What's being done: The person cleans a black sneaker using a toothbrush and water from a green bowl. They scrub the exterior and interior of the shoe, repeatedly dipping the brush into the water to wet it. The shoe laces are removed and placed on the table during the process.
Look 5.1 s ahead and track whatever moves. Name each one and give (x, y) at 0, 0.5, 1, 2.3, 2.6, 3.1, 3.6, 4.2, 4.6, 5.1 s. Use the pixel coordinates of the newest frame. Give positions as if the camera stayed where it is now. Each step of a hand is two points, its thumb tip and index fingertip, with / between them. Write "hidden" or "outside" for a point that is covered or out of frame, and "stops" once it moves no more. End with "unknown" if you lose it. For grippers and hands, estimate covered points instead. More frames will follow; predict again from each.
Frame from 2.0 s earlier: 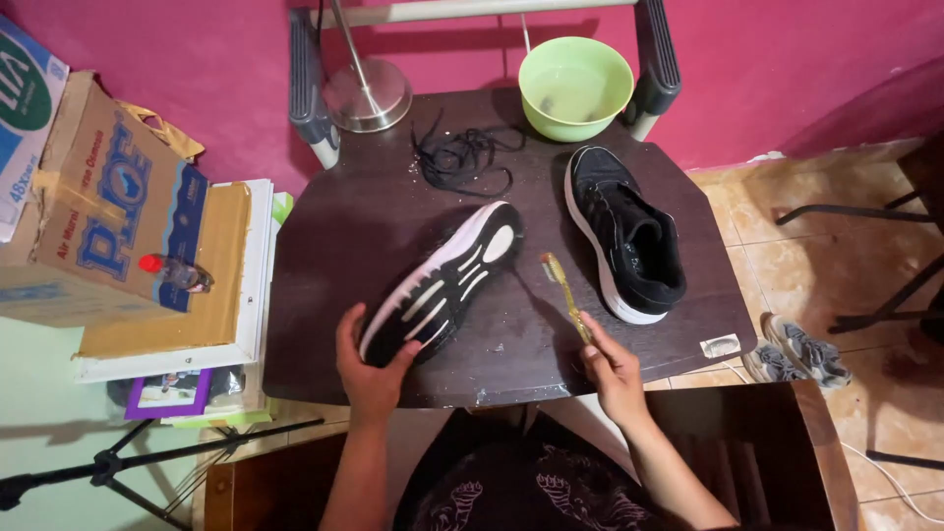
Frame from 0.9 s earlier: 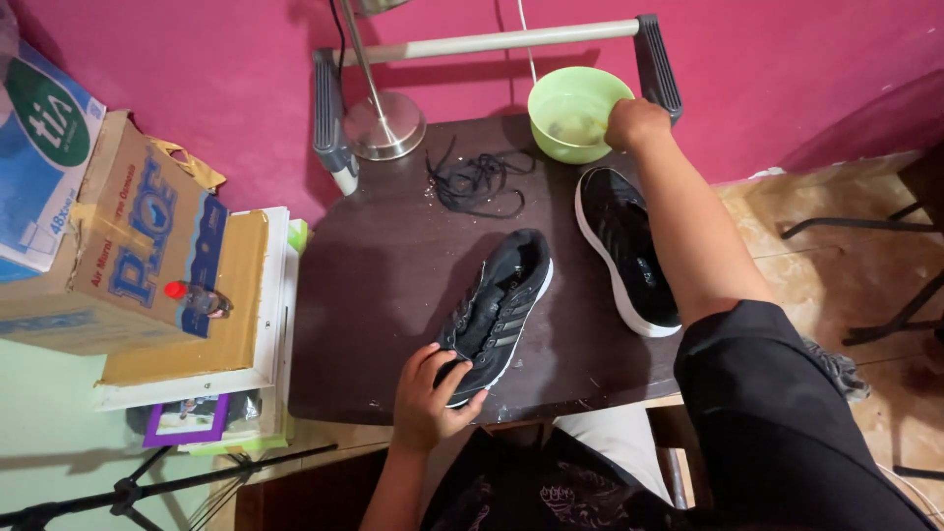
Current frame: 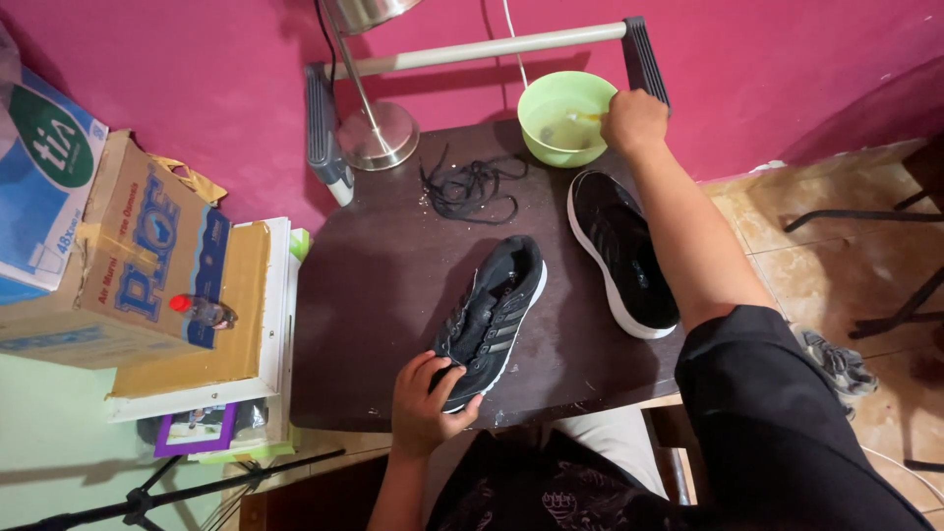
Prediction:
yellow toothbrush: (599, 118) (600, 122) (599, 123) (602, 116) (604, 119) (609, 119) (610, 117) (621, 103) (630, 103) (628, 111)
right hand: (608, 115)/(621, 115) (610, 115)/(620, 115) (604, 117)/(617, 118) (598, 114)/(622, 114) (628, 120)/(625, 111) (633, 123)/(629, 110) (633, 123)/(629, 108) (644, 113)/(651, 115) (651, 119)/(649, 134) (642, 124)/(642, 130)

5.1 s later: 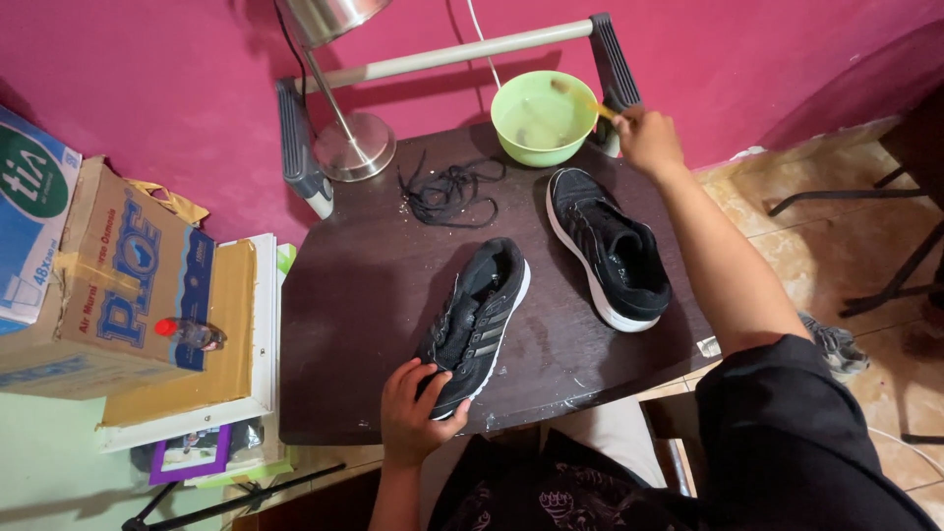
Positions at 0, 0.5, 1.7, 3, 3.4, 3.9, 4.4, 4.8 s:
black sneaker with white sole: (474, 324) (474, 324) (460, 319) stops
yellow toothbrush: (600, 108) (599, 109) (623, 182) (517, 305) (498, 356) (500, 362) (505, 350) (514, 344)
left hand: (463, 395)/(447, 379) (461, 395)/(446, 379) (449, 392)/(394, 353) (436, 395)/(381, 348) (431, 392)/(380, 345) stops
right hand: (614, 119)/(615, 126) (621, 118)/(622, 130) (649, 231)/(629, 205) (551, 346)/(531, 321) (547, 381)/(521, 369) (550, 391)/(522, 378) (554, 373)/(529, 362) (553, 371)/(540, 376)

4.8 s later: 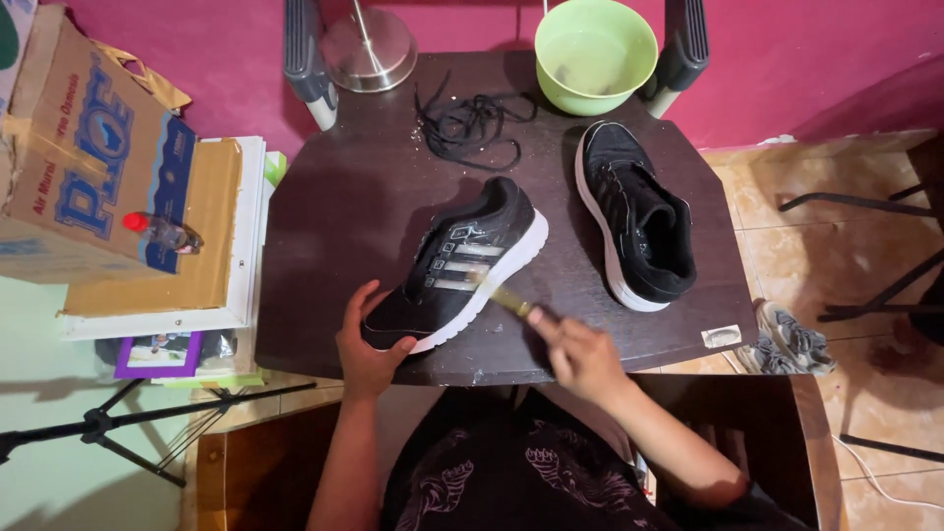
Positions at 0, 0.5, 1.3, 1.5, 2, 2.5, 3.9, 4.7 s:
yellow toothbrush: (516, 304) (504, 316) (541, 257) (539, 257) (558, 242) (561, 247) (557, 249) (559, 236)
left hand: (419, 340)/(374, 286) (420, 341)/(376, 286) (419, 340)/(377, 286) (420, 342)/(376, 288) (411, 330)/(375, 283) (400, 325)/(372, 275) (401, 327)/(376, 279) (412, 340)/(379, 284)
right hand: (552, 338)/(538, 341) (549, 341)/(526, 331) (570, 296)/(550, 279) (565, 291)/(557, 305) (582, 285)/(565, 263) (589, 293)/(573, 268) (577, 293)/(568, 261) (582, 282)/(566, 253)

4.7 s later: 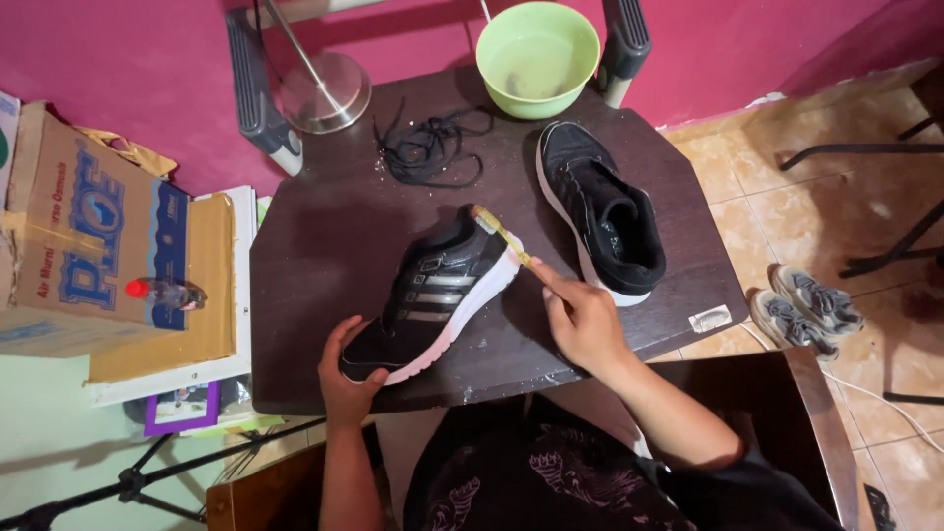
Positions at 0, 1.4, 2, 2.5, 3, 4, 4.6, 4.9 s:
black sneaker with white sole: (435, 296) (449, 303) (449, 304) (447, 303) (447, 303) (453, 306) (452, 325) (459, 323)
yellow toothbrush: (516, 249) (502, 259) (507, 259) (532, 248) (535, 249) (545, 270) (559, 281) (557, 317)
left hand: (391, 371)/(356, 319) (437, 375)/(402, 352) (438, 375)/(403, 352) (437, 376)/(403, 351) (438, 378)/(404, 352) (440, 384)/(408, 363) (432, 409)/(413, 402) (433, 407)/(420, 404)
right hand: (547, 292)/(526, 265) (540, 309)/(516, 279) (545, 309)/(521, 276) (571, 303)/(543, 262) (575, 302)/(549, 265) (589, 309)/(563, 285) (621, 309)/(609, 298) (610, 343)/(628, 346)

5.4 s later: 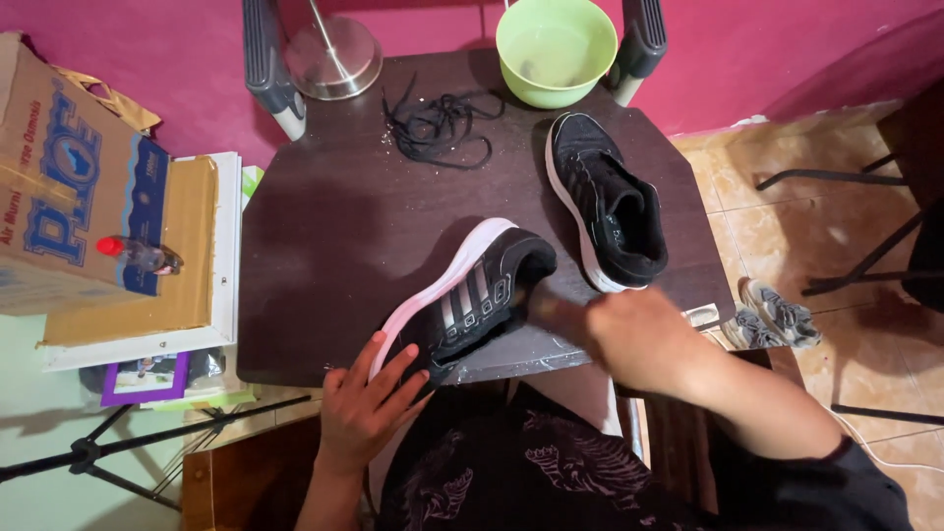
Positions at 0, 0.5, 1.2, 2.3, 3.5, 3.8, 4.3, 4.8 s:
yellow toothbrush: (558, 308) (568, 270) (558, 314) (546, 300) (557, 264) (560, 260) (558, 300) (575, 261)
left hand: (435, 385)/(425, 379) (436, 384)/(428, 381) (435, 388)/(425, 381) (409, 391)/(431, 355) (440, 379)/(432, 373) (438, 378)/(431, 373) (421, 374)/(431, 368) (420, 378)/(435, 373)
right hand: (601, 337)/(615, 343) (609, 266)/(597, 279) (590, 327)/(581, 330) (589, 311)/(575, 308) (600, 286)/(588, 274) (619, 284)/(601, 269) (621, 309)/(613, 316) (626, 303)/(606, 281)

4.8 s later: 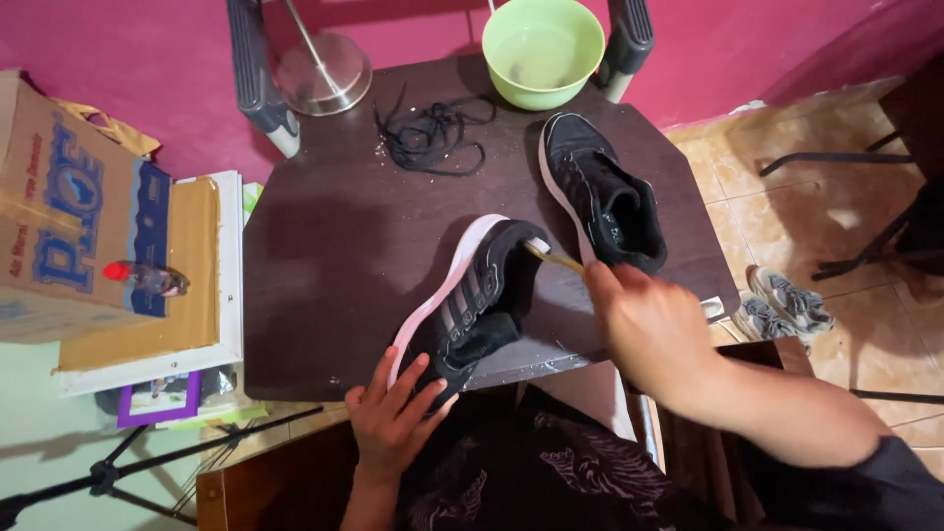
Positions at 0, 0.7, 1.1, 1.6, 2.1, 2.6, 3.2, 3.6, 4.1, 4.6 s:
yellow toothbrush: (571, 264) (569, 262) (554, 264) (551, 269) (555, 283) (551, 278) (561, 305) (567, 283) (563, 300) (546, 295)
left hand: (423, 389)/(437, 382) (455, 399)/(445, 389) (456, 398)/(440, 389) (452, 394)/(431, 387) (432, 389)/(434, 384) (429, 390)/(435, 384) (440, 392)/(436, 384) stops
right hand: (624, 303)/(603, 282) (580, 273)/(593, 280) (559, 281)/(566, 273) (588, 291)/(564, 276) (570, 324)/(552, 312) (581, 319)/(564, 318) (583, 324)/(563, 326) (601, 302)/(575, 305) (568, 313)/(563, 308) (564, 278)/(574, 274)

